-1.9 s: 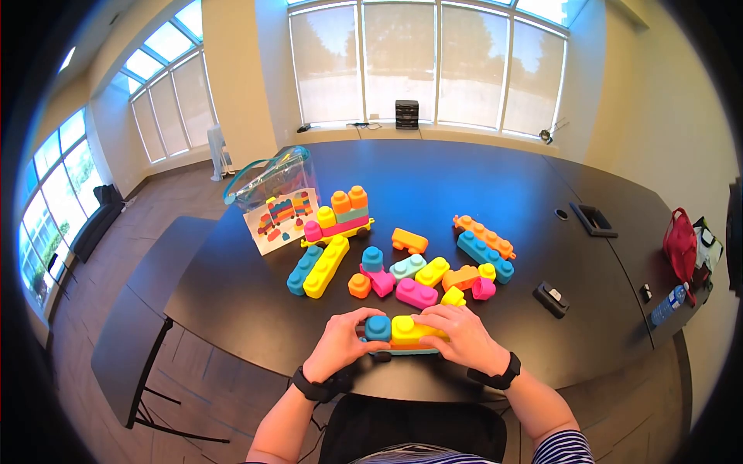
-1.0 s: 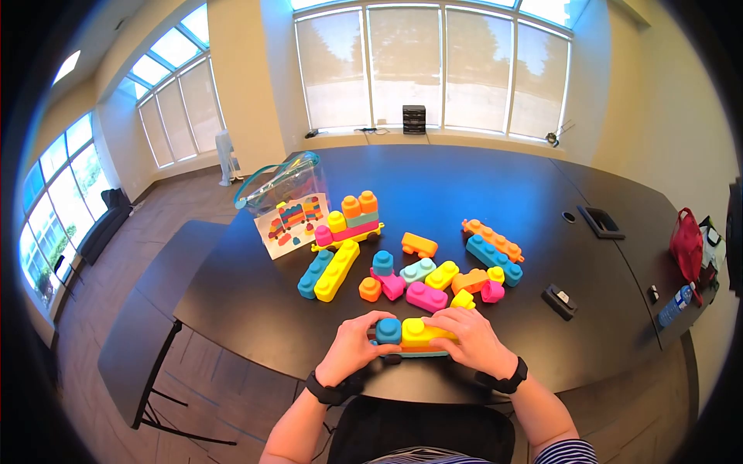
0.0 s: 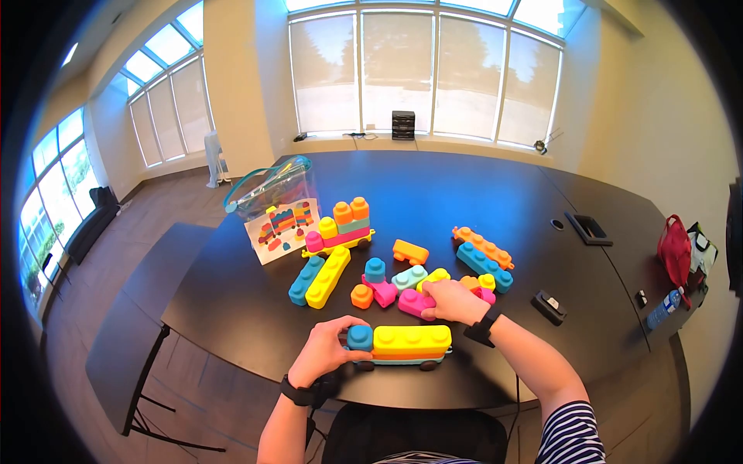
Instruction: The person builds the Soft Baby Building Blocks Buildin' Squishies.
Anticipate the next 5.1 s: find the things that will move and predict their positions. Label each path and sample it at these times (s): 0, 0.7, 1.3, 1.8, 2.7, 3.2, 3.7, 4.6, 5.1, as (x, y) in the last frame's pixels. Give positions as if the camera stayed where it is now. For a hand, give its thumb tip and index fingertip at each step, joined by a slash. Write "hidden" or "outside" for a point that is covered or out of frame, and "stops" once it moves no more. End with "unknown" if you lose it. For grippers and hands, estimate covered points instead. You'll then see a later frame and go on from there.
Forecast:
light blue wagon with stacked blocks: (398, 350) (401, 354) (391, 352) (383, 353) (389, 353) (388, 354) (400, 356) (429, 354) (433, 354)
pink two-stud block: (417, 304) (377, 331) (360, 332) (351, 331) (358, 331) (363, 331) (378, 333) (410, 333) (409, 332)
pink two-stud block: (382, 291) (382, 291) (382, 291) (382, 293) (413, 324) (414, 331) (430, 331) (459, 329) (462, 329)
teal three-stud block: (305, 280) (305, 280) (305, 280) (305, 280) (305, 280) (305, 280) (305, 280) (312, 273) (350, 278)
long yellow block: (327, 276) (327, 276) (327, 276) (327, 276) (327, 276) (327, 276) (327, 276) (332, 276) (366, 286)
left hand: (370, 355)/(367, 327) (377, 358)/(373, 324) (358, 359)/(355, 329) (348, 358)/(346, 329) (357, 351)/(351, 319) (361, 351)/(356, 320) (377, 351)/(372, 319) (327, 293)/(303, 263) (358, 313)/(342, 272)
right hand: (421, 313)/(428, 296) (390, 345)/(377, 322) (394, 299)/(393, 282) (382, 300)/(397, 286) (426, 342)/(421, 324) (423, 341)/(420, 334) (436, 340)/(437, 333) (472, 335)/(474, 331) (501, 275)/(505, 265)

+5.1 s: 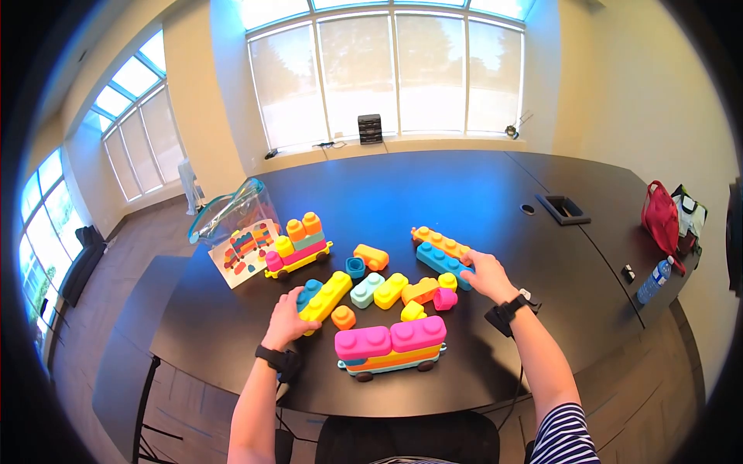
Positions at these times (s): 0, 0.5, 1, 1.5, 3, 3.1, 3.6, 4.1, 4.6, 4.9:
light blue wagon with stacked blocks: (392, 362) (392, 362) (395, 360) (392, 361) (446, 358) (457, 356) (488, 357) (487, 353) (475, 347) (459, 351)
pink two-stud block: (362, 342) (362, 342) (368, 343) (363, 350) (424, 346) (436, 345) (472, 345) (470, 341) (459, 334) (440, 339)
pink two-stud block: (418, 334) (418, 334) (421, 341) (418, 344) (477, 339) (488, 339) (519, 347) (517, 344) (508, 338) (492, 338)
teal four-stud block: (445, 263) (442, 260) (393, 318) (389, 328) (453, 323) (466, 324) (503, 326) (500, 322) (490, 317) (468, 319)
orange wagon base: (442, 242) (442, 242) (442, 242) (442, 242) (442, 242) (442, 242) (449, 249) (364, 224) (297, 290) (284, 297)
left hand: (320, 327)/(301, 288) (334, 338)/(327, 292) (364, 360)/(349, 310) (361, 357)/(340, 310) (360, 320)/(348, 253) (373, 286)/(368, 227) (434, 254)/(450, 236) (353, 248)/(345, 227) (297, 290)/(291, 277) (350, 333)/(352, 308)
right hand: (461, 273)/(464, 261) (459, 279)/(463, 254) (433, 333)/(407, 297) (422, 336)/(396, 310) (472, 361)/(470, 324) (484, 356)/(483, 326) (515, 355)/(520, 327) (514, 354)/(518, 325) (503, 354)/(505, 324) (483, 353)/(484, 323)

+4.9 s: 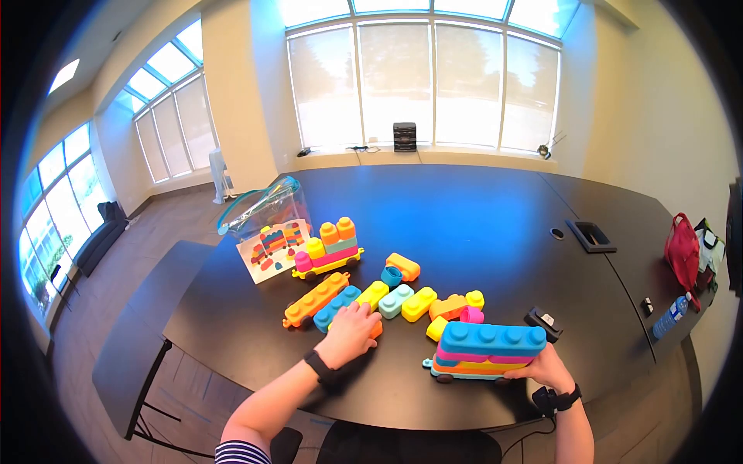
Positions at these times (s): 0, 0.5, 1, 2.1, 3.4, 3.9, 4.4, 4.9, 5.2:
light blue wagon with stacked blocks: (478, 370) (440, 372) (435, 372) (518, 364) (442, 256) (417, 245) stops
pink two-stud block: (462, 356) (422, 359) (418, 360) (509, 345) (427, 234) (400, 228) stops
pink two-stud block: (512, 360) (473, 359) (470, 360) (551, 359) (463, 248) (437, 234) stops
teal four-stud block: (492, 340) (452, 340) (451, 342) (542, 335) (448, 227) (419, 216) stops
orange single-stud block: (374, 328) (365, 308) (401, 329) (514, 312) (422, 209) (392, 203) stops
yellow wagon with stacked blocks: (327, 253) (327, 253) (327, 253) (327, 253) (327, 253) (337, 246) (355, 245) (357, 246) (350, 249)
left hand: (374, 343)/(379, 318) (366, 328)/(375, 292) (401, 352)/(418, 313) (471, 323)/(476, 279) (395, 257)/(394, 235) (339, 256)/(333, 240) (358, 251)/(352, 235) (359, 251)/(348, 228) (308, 264)/(298, 257)
right hand: (503, 375)/(508, 345) (472, 377)/(475, 348) (467, 377)/(470, 348) (537, 376)/(547, 348) (464, 264)/(474, 249) (441, 250)/(445, 237) (442, 248)/(446, 237) (446, 249)/(452, 232) (465, 264)/(470, 254)

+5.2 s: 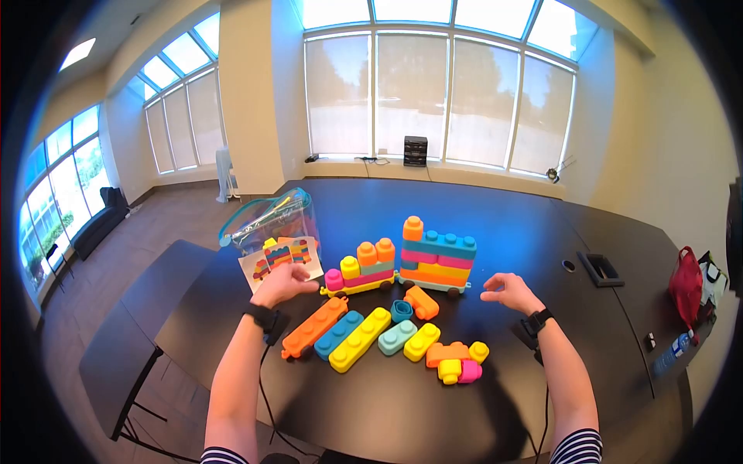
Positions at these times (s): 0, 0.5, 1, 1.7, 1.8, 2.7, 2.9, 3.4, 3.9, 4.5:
teal three-stud block: (338, 333) (338, 333) (338, 333) (338, 333) (338, 333) (347, 329) (387, 393) (400, 405) (402, 403) (395, 404)
orange wagon base: (315, 326) (321, 324) (340, 353) (412, 411) (407, 410) (406, 410) (405, 413) (408, 420) (407, 421) (401, 422)
left hand: (316, 288)/(305, 278) (313, 355)/(299, 327) (321, 389)/(313, 351) (378, 408)/(389, 376) (357, 366)/(355, 343) (331, 350)/(332, 321) (362, 405)/(380, 377) (378, 419)/(394, 393) (377, 417)/(402, 387) (368, 417)/(382, 389)
right hand: (481, 298)/(487, 287) (460, 373)/(462, 340) (459, 379)/(459, 346) (462, 395)/(460, 374) (451, 408)/(448, 384) (433, 418)/(428, 389) (430, 419)/(432, 372) (427, 420)/(426, 371) (425, 411)/(428, 386) (420, 415)/(422, 391)

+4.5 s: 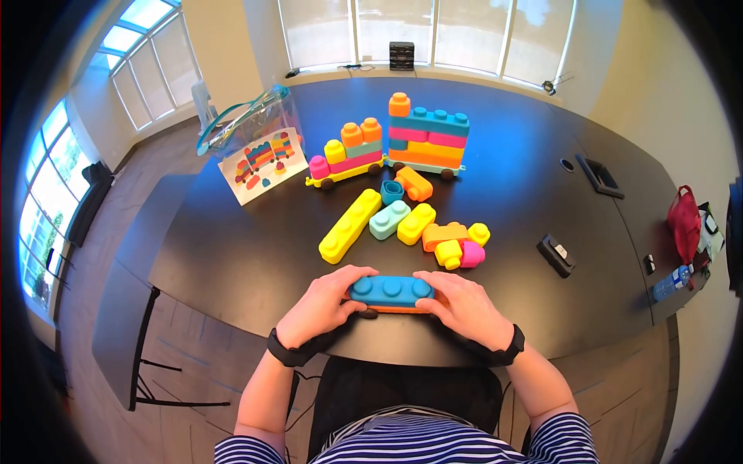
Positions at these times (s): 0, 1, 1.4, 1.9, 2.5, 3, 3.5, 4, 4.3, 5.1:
teal three-stud block: (391, 290) (365, 287) (377, 288) (378, 288) (379, 290) (373, 293) (365, 284) (368, 286) (374, 304) (380, 305)
yellow single-stud block: (478, 234) (482, 234) (446, 287) (441, 292) (442, 292) (442, 294) (439, 291) (441, 291) hidden hidden
orange two-stud block: (413, 184) (413, 184) (413, 184) (413, 184) (413, 184) (413, 184) (413, 177) (384, 241) (379, 282) (375, 286)
left hand: (362, 309)/(376, 273) (353, 307)/(363, 274) (358, 310)/(369, 274) (359, 308)/(369, 274) (360, 310)/(369, 274) (362, 311)/(371, 274) (363, 310)/(369, 274) (365, 308)/(356, 245) (363, 308)/(356, 245) (367, 309)/(365, 258)
right hand: (419, 303)/(419, 275) (488, 247)/(473, 227) (458, 304)/(440, 269) (439, 308)/(435, 283) (439, 309)/(435, 284) (440, 200)/(433, 184) (417, 197)/(420, 171) (408, 252)/(393, 225) (400, 296)/(381, 270) (398, 302)/(377, 273)

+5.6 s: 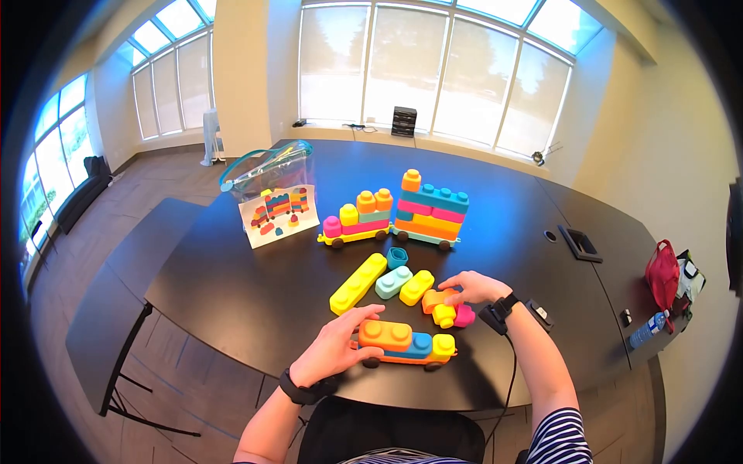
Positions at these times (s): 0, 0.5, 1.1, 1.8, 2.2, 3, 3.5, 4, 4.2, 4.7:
teal three-stud block: (401, 351) (401, 351) (402, 353) (402, 353) (405, 353) (445, 355) (441, 355) (425, 355) (422, 354) (408, 354)
orange wagon base: (404, 360) (404, 359) (405, 359) (406, 359) (408, 359) (451, 361) (447, 361) (431, 361) (427, 360) (415, 360)
orange two-stud block: (385, 335) (387, 335) (387, 335) (388, 334) (393, 334) (447, 339) (445, 339) (425, 345) (419, 345) (406, 345)
orange two-stud block: (439, 299) (445, 290) (439, 335) (436, 339) (439, 338) (483, 340) (478, 340) (459, 338) (452, 337) (439, 337)
yellow two-stud block: (416, 288) (416, 288) (416, 288) (416, 288) (416, 288) (423, 288) (436, 310) (419, 325) (411, 327) (395, 330)
left hand: (381, 352)/(382, 308) (380, 351)/(384, 318) (379, 351)/(383, 319) (380, 352)/(385, 319) (384, 352)/(388, 318) (419, 305)/(416, 282) (424, 327)/(433, 298) (407, 340)/(421, 314) (404, 343)/(414, 314) (389, 346)/(397, 319)
right hand: (446, 304)/(442, 288) (444, 301)/(447, 281) (444, 349)/(441, 327) (437, 347)/(440, 339) (441, 347)/(443, 336) (484, 347)/(488, 340) (480, 347)/(483, 338) (462, 348)/(464, 336) (454, 348)/(457, 336) (440, 348)/(443, 336)

